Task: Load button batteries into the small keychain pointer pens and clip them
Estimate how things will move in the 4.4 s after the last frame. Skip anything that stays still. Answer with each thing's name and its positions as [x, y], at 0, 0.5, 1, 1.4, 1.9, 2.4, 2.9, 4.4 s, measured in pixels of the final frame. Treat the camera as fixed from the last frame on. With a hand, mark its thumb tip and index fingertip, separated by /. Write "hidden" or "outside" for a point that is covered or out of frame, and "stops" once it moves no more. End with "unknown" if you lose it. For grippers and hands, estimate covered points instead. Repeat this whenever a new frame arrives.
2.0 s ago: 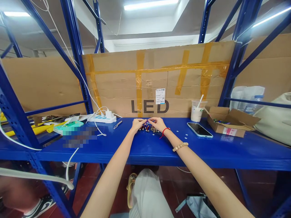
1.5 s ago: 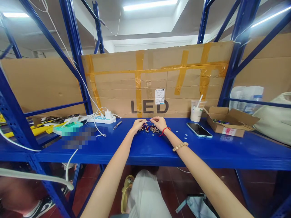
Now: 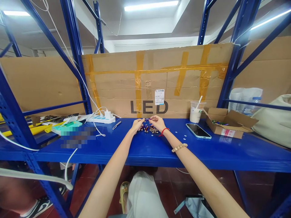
right hand: [149, 120]/[150, 119] [148, 122]/[147, 121] [146, 126]/[145, 121] [147, 123]/[145, 122] [146, 124]/[146, 123] [146, 126]/[149, 129] [148, 121]/[148, 124] [154, 119]/[153, 121]

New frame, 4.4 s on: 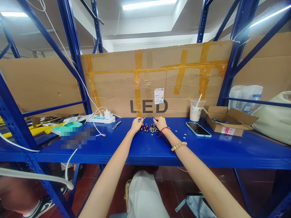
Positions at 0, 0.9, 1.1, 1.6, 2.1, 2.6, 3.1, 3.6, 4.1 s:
small keychain pointer pen: [143, 119] [147, 119] [148, 120] [148, 122] [147, 125] hidden hidden hidden hidden
left hand: [144, 118]/[144, 120] [148, 120]/[148, 119] [149, 121]/[149, 120] [149, 121]/[149, 123] [147, 125]/[148, 123] [135, 125]/[136, 123] [137, 125]/[137, 125] [131, 125]/[124, 123] [130, 122]/[124, 122]
right hand: [154, 118]/[153, 121] [148, 117]/[147, 121] [149, 117]/[149, 120] [152, 117]/[151, 120] [154, 116]/[153, 119] [155, 121]/[154, 121] stops

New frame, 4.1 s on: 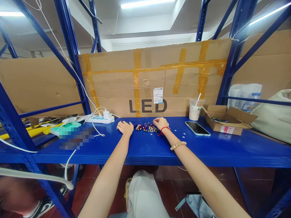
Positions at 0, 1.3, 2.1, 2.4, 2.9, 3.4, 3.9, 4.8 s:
slim silver metal tool: hidden hidden [131, 120] [142, 116] [149, 119] [140, 115] [139, 117] [138, 119]
small keychain pointer pen: hidden hidden [157, 119] [150, 117] [150, 117] [146, 120] stops
left hand: [129, 122]/[124, 122] [134, 125]/[127, 123] [130, 120]/[132, 118] [140, 116]/[140, 115] [150, 121]/[149, 120] [146, 116]/[143, 117] [144, 115]/[142, 118] [146, 116]/[145, 120]
right hand: [154, 121]/[153, 121] [161, 124]/[159, 123] [156, 119]/[155, 121] [149, 117]/[149, 117] [149, 114]/[148, 116] [144, 122]/[143, 122] [149, 116]/[147, 117] [147, 120]/[145, 118]

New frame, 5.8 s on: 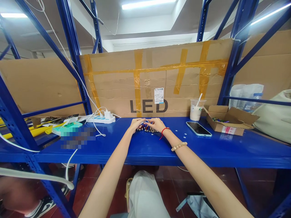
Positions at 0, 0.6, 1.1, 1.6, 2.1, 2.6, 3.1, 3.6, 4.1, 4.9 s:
slim silver metal tool: [140, 120] [139, 120] [141, 119] [140, 118] [140, 117] [142, 118] [143, 120] [144, 121] [145, 125] hidden
small keychain pointer pen: [145, 121] [145, 120] [149, 117] [151, 118] [157, 123] hidden hidden hidden hidden hidden
left hand: [146, 118]/[147, 121] [147, 118]/[146, 122] [148, 118]/[148, 119] [145, 117]/[146, 116] [145, 117]/[144, 114] [148, 118]/[147, 116] [150, 119]/[149, 122] [150, 120]/[150, 123] [149, 126]/[150, 125] [134, 125]/[135, 124]
right hand: [145, 123]/[145, 122] [145, 121]/[147, 124] [149, 118]/[148, 120] [151, 119]/[150, 119] [157, 123]/[157, 126] [149, 116]/[148, 120] [149, 118]/[149, 118] [150, 118]/[149, 118] [153, 114]/[153, 115] [157, 122]/[156, 123]

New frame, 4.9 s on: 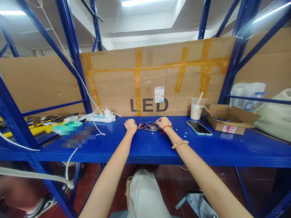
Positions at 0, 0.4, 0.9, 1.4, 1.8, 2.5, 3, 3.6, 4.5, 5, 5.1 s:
slim silver metal tool: hidden hidden hidden hidden hidden hidden hidden [137, 118] [140, 117] [144, 119] [144, 119]
left hand: [134, 124]/[135, 122] [136, 123]/[134, 123] [137, 124]/[136, 125] [136, 125]/[135, 125] [139, 117]/[138, 117] [143, 118]/[140, 119] [143, 118]/[140, 120] [140, 114]/[138, 117] [143, 114]/[142, 119] [147, 117]/[148, 118] [147, 118]/[148, 119]
right hand: [157, 121]/[157, 122] [159, 124]/[159, 124] [154, 124]/[154, 123] [155, 124]/[155, 123] [150, 125]/[152, 126] [150, 122]/[150, 122] [150, 126]/[151, 125] [155, 128]/[152, 127] [152, 122]/[153, 121] [147, 116]/[147, 115] [147, 116]/[147, 116]

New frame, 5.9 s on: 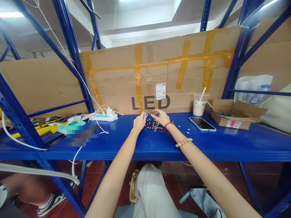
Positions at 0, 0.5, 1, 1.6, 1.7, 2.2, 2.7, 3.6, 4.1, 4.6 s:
small keychain pointer pen: hidden hidden hidden hidden hidden [153, 125] [150, 115] stops
left hand: [147, 115]/[147, 116] [147, 114]/[145, 117] [147, 115]/[146, 117] [151, 117]/[150, 120] [152, 117]/[151, 120] [149, 116]/[147, 119] [147, 117]/[148, 119] [146, 117]/[149, 118] stops
right hand: [151, 115]/[151, 113] [149, 123]/[153, 124] [152, 126]/[153, 126] [153, 126]/[153, 125] [153, 126]/[153, 125] [152, 126]/[154, 127] [151, 115]/[151, 116] stops

